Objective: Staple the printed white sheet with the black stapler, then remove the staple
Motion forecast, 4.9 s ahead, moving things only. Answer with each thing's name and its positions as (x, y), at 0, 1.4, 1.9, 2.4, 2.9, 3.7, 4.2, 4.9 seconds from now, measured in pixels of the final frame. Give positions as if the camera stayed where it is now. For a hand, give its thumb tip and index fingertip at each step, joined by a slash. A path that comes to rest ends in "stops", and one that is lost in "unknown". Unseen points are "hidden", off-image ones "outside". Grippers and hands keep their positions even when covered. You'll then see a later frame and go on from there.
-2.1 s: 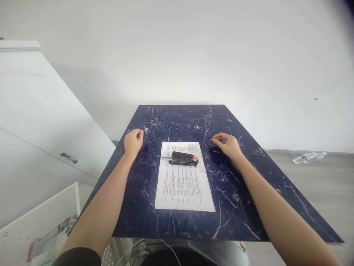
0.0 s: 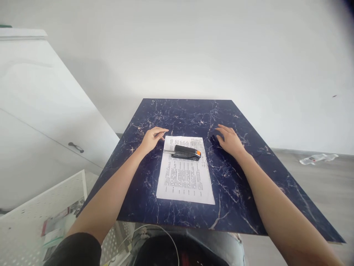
black stapler with orange button: (186, 153) (185, 152) (186, 152) (185, 152) (186, 152) (186, 153) (189, 153) (218, 139)
left hand: (163, 133)/(167, 131) (172, 154)/(174, 153) (171, 154)/(173, 153) (171, 154)/(171, 154) (166, 152)/(170, 150) (176, 146)/(177, 144) (176, 146)/(180, 138) (172, 145)/(175, 137)
right hand: (218, 135)/(214, 129) (190, 154)/(184, 149) (190, 155)/(184, 149) (190, 155)/(185, 150) (190, 160)/(185, 148) (185, 157)/(181, 144) (190, 156)/(184, 147) (221, 143)/(217, 137)

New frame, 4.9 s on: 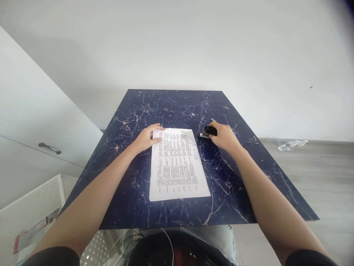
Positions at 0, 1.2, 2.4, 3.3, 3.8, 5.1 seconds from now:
black stapler with orange button: (209, 132) (202, 137) (196, 139) (193, 140) (199, 137) (179, 141)
left hand: (161, 140)/(164, 131) (162, 137)/(162, 129) (163, 137)/(162, 129) (163, 137)/(162, 130) (162, 137)/(162, 130) (167, 153)/(170, 137)
right hand: (212, 136)/(208, 130) (193, 138)/(197, 138) (197, 132)/(201, 141) (195, 134)/(197, 141) (202, 128)/(202, 138) (181, 146)/(179, 139)

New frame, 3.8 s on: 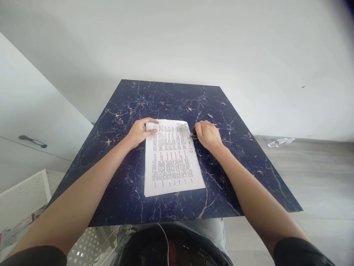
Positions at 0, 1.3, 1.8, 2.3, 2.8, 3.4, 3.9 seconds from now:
black stapler with orange button: (195, 132) (174, 136) (176, 136) (177, 137) (177, 136) (209, 142) (221, 143)
printed white sheet: (172, 157) (177, 158) (178, 157) (178, 157) (178, 157) (209, 162) (220, 162)
left hand: (157, 132)/(158, 124) (162, 148)/(166, 131) (145, 115)/(160, 120) (147, 115)/(161, 122) (152, 118)/(161, 123) (148, 123)/(148, 119) (143, 124)/(139, 117)
right hand: (198, 123)/(198, 133) (176, 141)/(174, 134) (186, 131)/(180, 130) (187, 132)/(181, 131) (181, 143)/(177, 135) (212, 149)/(211, 142) (233, 127)/(229, 122)

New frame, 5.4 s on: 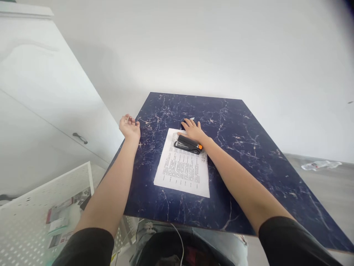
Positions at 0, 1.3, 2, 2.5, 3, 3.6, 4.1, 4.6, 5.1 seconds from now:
black stapler with orange button: (188, 145) (160, 144) (188, 147) (207, 149) (204, 148) (205, 148) (205, 148) (202, 146) (201, 141)
printed white sheet: (184, 163) (163, 161) (191, 166) (203, 168) stops
small silver staple strip: (192, 119) (163, 117) stops
left hand: (125, 116)/(127, 115) (129, 117)/(130, 119) (132, 117)/(133, 118) (168, 123)/(171, 126) (171, 123)/(181, 128) (174, 125)/(181, 130) (174, 125)/(182, 131) (179, 126)/(183, 129) (193, 136)/(192, 133)
right hand: (178, 132)/(181, 123) (161, 150)/(153, 135) (190, 152)/(181, 136) (220, 135)/(210, 130) (216, 132)/(206, 137) (225, 131)/(212, 138) (221, 131)/(213, 141) (207, 148)/(204, 146) (213, 143)/(202, 142)

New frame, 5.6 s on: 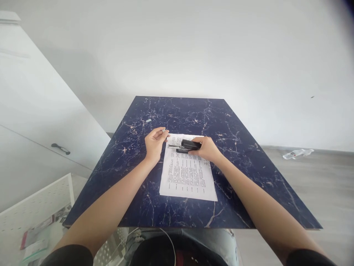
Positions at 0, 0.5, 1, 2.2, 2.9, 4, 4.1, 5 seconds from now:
small silver staple strip: (148, 120) (148, 120) (148, 120) hidden (154, 132) (176, 147) (176, 147) hidden
left hand: (169, 132)/(166, 129) (181, 144)/(180, 137) (185, 151)/(181, 141) (150, 123)/(152, 119) (153, 133)/(154, 129) (178, 149)/(175, 149) (178, 149)/(176, 149) (172, 151)/(176, 144)
right hand: (190, 151)/(190, 147) (185, 151)/(182, 140) (185, 152)/(177, 147) (224, 122)/(222, 124) (221, 124)/(219, 127) (205, 132)/(205, 137) (205, 132)/(204, 137) (191, 155)/(186, 143)

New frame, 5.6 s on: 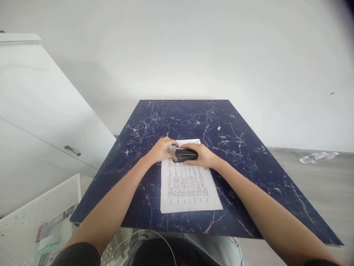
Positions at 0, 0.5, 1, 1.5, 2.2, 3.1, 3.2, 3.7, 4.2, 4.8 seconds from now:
black stapler with orange button: (186, 155) (213, 134) (209, 142) (207, 144) (199, 148) (196, 148) (194, 149) (202, 145) (210, 142) (182, 153)
printed white sheet: (188, 177) (187, 174) (181, 170) (179, 171) (179, 168) (179, 168) (179, 168) (180, 169) (182, 169) (186, 168)
left hand: (178, 159)/(179, 148) (174, 150)/(175, 141) (168, 141)/(168, 137) (167, 140)/(168, 139) (166, 138)/(167, 137) (166, 139)/(167, 138) (166, 139)/(167, 138) (166, 139)/(168, 138) (175, 154)/(178, 148) (182, 164)/(182, 144)
right hand: (185, 163)/(179, 150) (212, 136)/(212, 129) (208, 144)/(204, 138) (201, 144)/(201, 143) (199, 140)/(203, 150) (195, 143)/(197, 150) (194, 145)/(196, 150) (205, 136)/(206, 146) (209, 143)/(208, 137) (183, 155)/(174, 142)

